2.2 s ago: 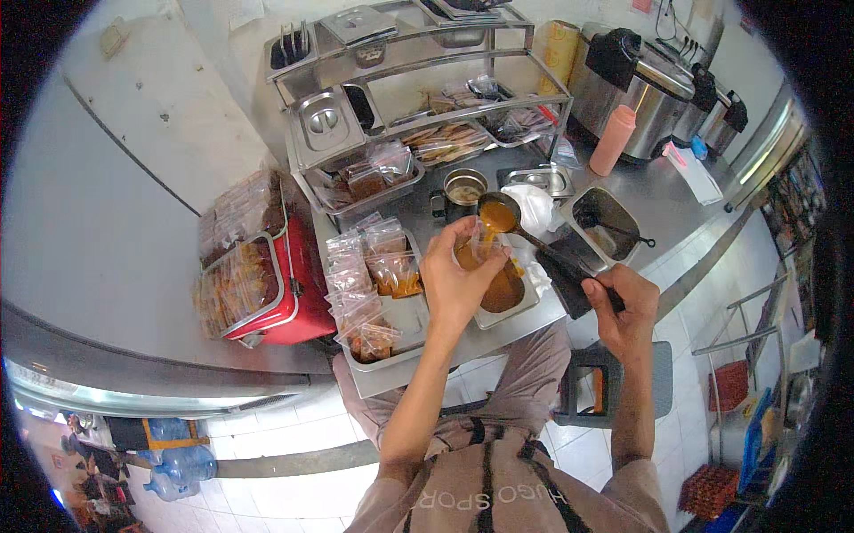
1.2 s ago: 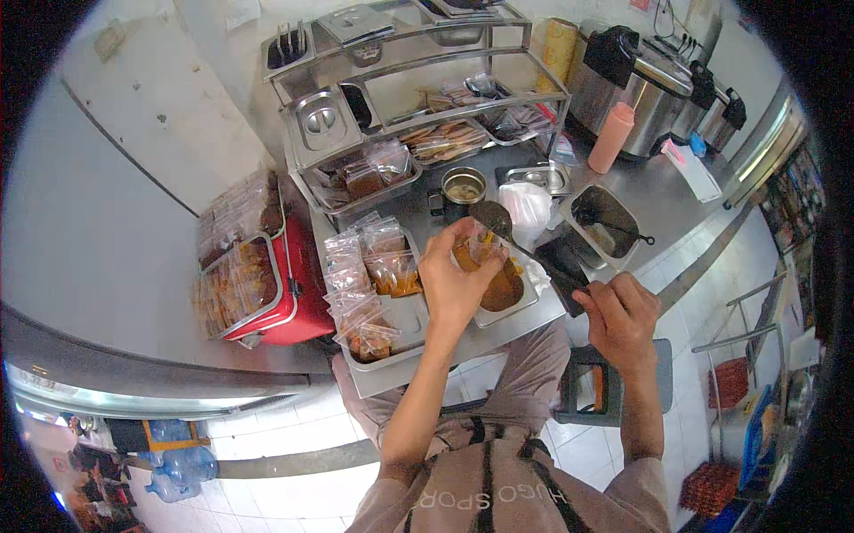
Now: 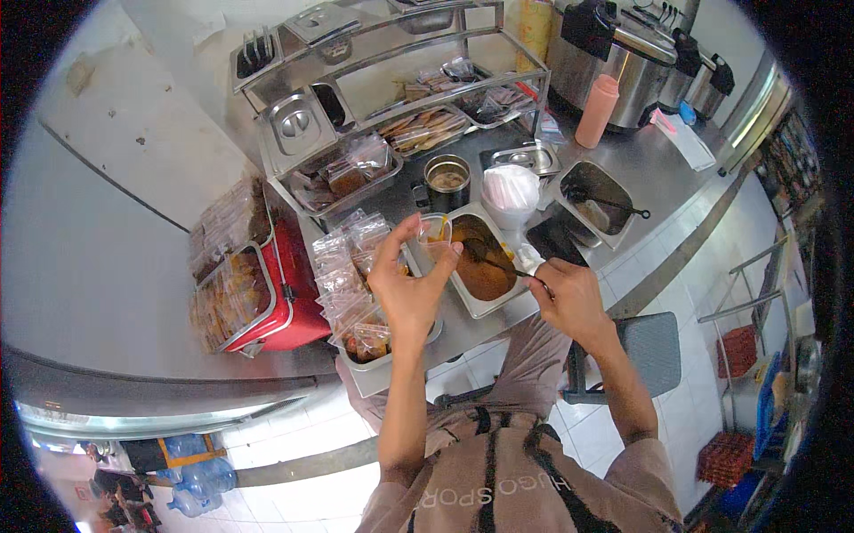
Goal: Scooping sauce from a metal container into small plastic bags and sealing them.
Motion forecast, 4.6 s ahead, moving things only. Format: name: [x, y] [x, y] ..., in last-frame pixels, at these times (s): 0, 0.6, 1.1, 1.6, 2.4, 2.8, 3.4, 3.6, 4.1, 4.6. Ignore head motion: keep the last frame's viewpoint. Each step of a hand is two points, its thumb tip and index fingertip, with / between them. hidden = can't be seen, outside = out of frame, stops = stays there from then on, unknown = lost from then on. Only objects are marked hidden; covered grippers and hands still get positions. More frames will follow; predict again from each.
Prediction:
black ladle: [507, 268] [527, 237] [515, 229] [512, 236] [515, 239] [514, 247] hidden hidden hidden hidden
small clear zip bag: [435, 236] [435, 235] [452, 242] [453, 235] [458, 241] [451, 238] [457, 247] [455, 255] [472, 266] [471, 301]
left hand: [453, 248]/[417, 218] [453, 246]/[417, 219] [470, 246]/[434, 219] [471, 244]/[436, 218] [475, 246]/[440, 219] [468, 249]/[435, 219] [476, 262]/[437, 226] [469, 261]/[427, 230] [455, 261]/[454, 255] [463, 297]/[463, 293]
right hand: [531, 281]/[544, 284] [575, 252]/[580, 275] [575, 254]/[586, 263] [570, 269]/[587, 266] [568, 270]/[584, 270] [558, 263]/[568, 268] [466, 266]/[478, 233] [468, 260]/[473, 237] [480, 266]/[482, 254] [483, 295]/[485, 284]

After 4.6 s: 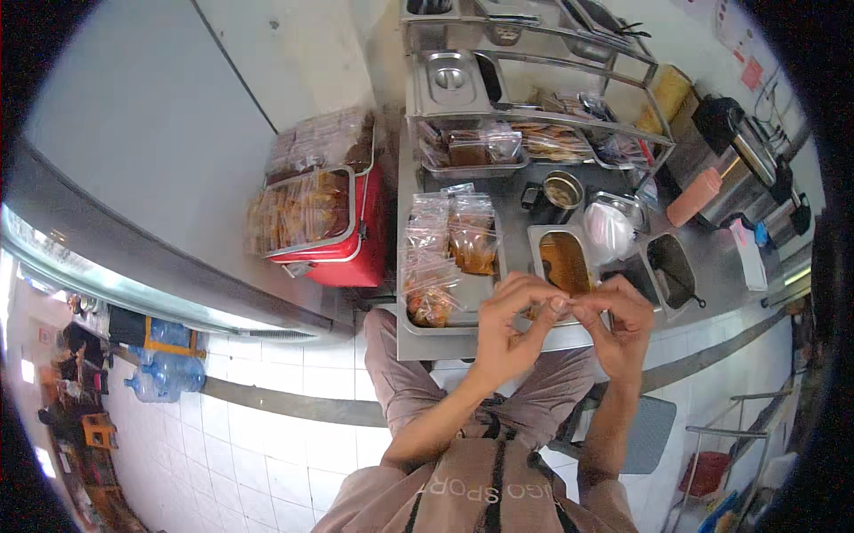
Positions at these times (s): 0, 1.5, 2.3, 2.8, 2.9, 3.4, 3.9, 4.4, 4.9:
small clear zip bag: [566, 308] [444, 301] stops
small clear zip bag: hidden [601, 225] [561, 285] [546, 320] [541, 311] [544, 320] [551, 302] [548, 304] [546, 357]
left hand: [559, 302]/[559, 298] [429, 324]/[432, 312] [554, 284]/[552, 279] [549, 324]/[542, 325] [546, 326]/[540, 325] [541, 326]/[537, 322] [533, 333]/[534, 323] [518, 299]/[514, 270] [542, 376]/[561, 324]
right hand: [574, 307]/[581, 298] [604, 233]/[612, 226] [571, 285]/[582, 263] [557, 331]/[566, 314] [559, 330]/[565, 313] [554, 329]/[560, 306] [570, 317]/[574, 303] [577, 319]/[576, 312] [553, 364]/[552, 339]

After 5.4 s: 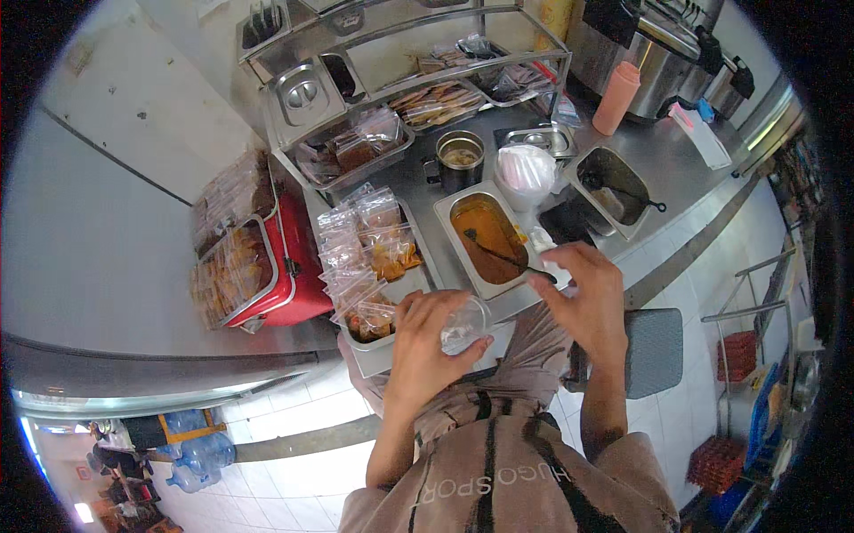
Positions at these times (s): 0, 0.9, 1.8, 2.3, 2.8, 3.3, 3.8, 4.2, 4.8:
black ladle: [506, 260] [511, 251] [530, 246] [529, 246] [565, 213] [561, 213] stops
small clear zip bag: [464, 324] [432, 287] [438, 247] [435, 244] [465, 227] [487, 223] stops
left hand: [483, 340]/[470, 299] [456, 296]/[430, 263] [459, 254]/[426, 222] [453, 249]/[421, 219] [483, 237]/[452, 203] [508, 231]/[473, 201] [509, 229]/[475, 200] [505, 228]/[468, 196] [505, 228]/[467, 195]
right hand: [537, 278]/[549, 256] [538, 264]/[539, 269] [576, 272]/[565, 284] [575, 275]/[567, 285] [622, 240]/[610, 255] [623, 239]/[614, 255] [623, 238]/[614, 254] [621, 239]/[615, 254] [620, 243]/[620, 247]

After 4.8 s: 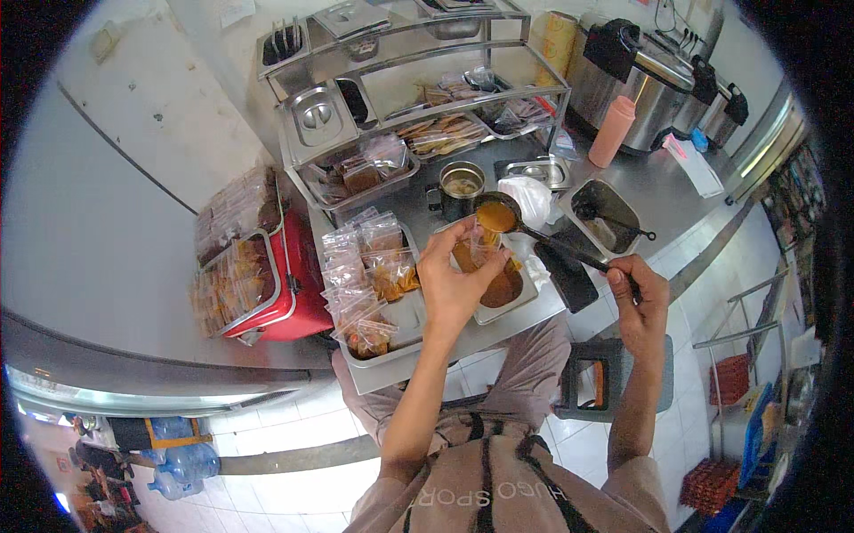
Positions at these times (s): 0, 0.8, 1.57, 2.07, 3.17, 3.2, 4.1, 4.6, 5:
black ladle: [550, 243] [545, 249] [558, 229] [509, 270] [533, 255] [539, 251] [541, 244] [537, 253] [536, 251]
small clear zip bag: [480, 247] [480, 245] [476, 244] [455, 247] [437, 247] [438, 248] [478, 243] stops
left hand: [502, 254]/[468, 222] [499, 253]/[470, 221] [496, 255]/[465, 222] [470, 258]/[439, 224] [454, 259]/[422, 229] [455, 259]/[423, 228] [494, 256]/[461, 223] stops
right hand: [610, 268]/[610, 272] [603, 286]/[608, 276] [610, 265]/[602, 274] [548, 283]/[552, 285] [587, 269]/[580, 280] [594, 265]/[586, 277] [609, 272]/[613, 268] [600, 289]/[605, 277] [598, 284]/[604, 274]

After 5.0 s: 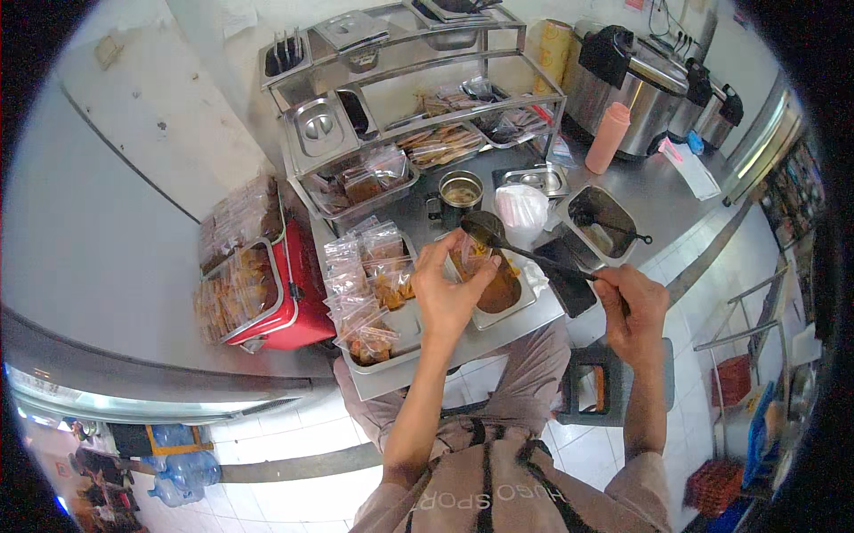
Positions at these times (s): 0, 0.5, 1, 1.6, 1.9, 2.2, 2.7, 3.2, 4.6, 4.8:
black ladle: [532, 256] [526, 271] [510, 294] stops
small clear zip bag: [475, 253] [470, 246] [469, 263] [482, 282] [484, 288] [488, 296] [503, 309] [422, 319] [366, 341] [366, 341]
left hand: [490, 260]/[456, 234] [486, 261]/[457, 228] [481, 279]/[453, 242] [468, 277]/[453, 259] [468, 281]/[462, 274] [476, 288]/[470, 281] [493, 310]/[488, 301] [378, 317]/[376, 307] [355, 344]/[348, 335] [421, 312]/[421, 300]
right hand: [594, 287]/[599, 277] [560, 290]/[561, 284] [484, 296]/[504, 258] [495, 279]/[497, 268] [498, 286]/[499, 277] [501, 292]/[505, 283] [503, 307]/[510, 300] [437, 308]/[438, 299] [529, 212]/[537, 201] [521, 222]/[533, 215]

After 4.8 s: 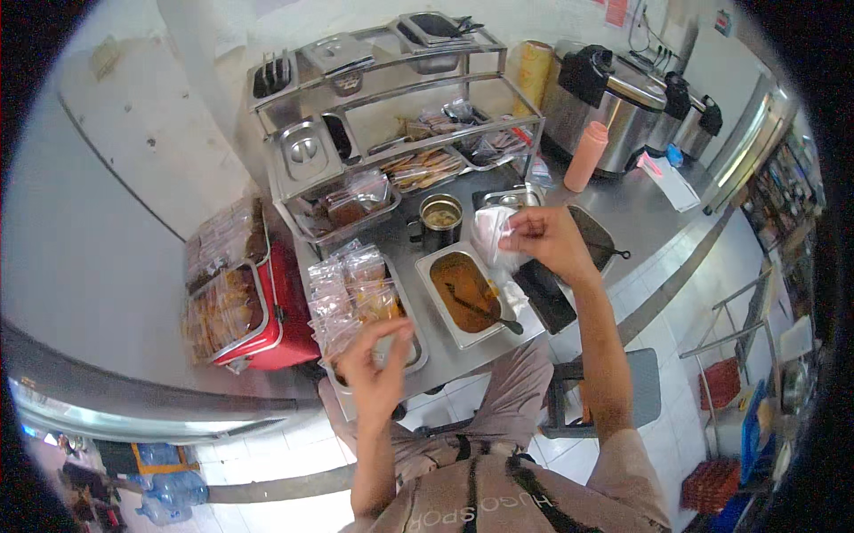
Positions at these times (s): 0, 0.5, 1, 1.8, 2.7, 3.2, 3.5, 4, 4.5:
small clear zip bag: [496, 237] [463, 308] [431, 287] hidden [427, 304] [439, 319] [442, 324] [463, 350] [428, 345]
left hand: [404, 333]/[404, 321] [455, 319]/[456, 306] [437, 311]/[417, 294] [442, 319]/[439, 312] [407, 323]/[362, 291] [416, 322]/[393, 292] [417, 327]/[376, 282] [467, 368]/[463, 321] [445, 358]/[424, 319]
right hand: [501, 243]/[512, 236] [469, 318]/[476, 285] [457, 323]/[470, 293] [462, 309]/[453, 295] [459, 308]/[455, 294] [468, 324]/[467, 314] [476, 337]/[466, 308] [477, 362]/[470, 336] [506, 329]/[517, 311]

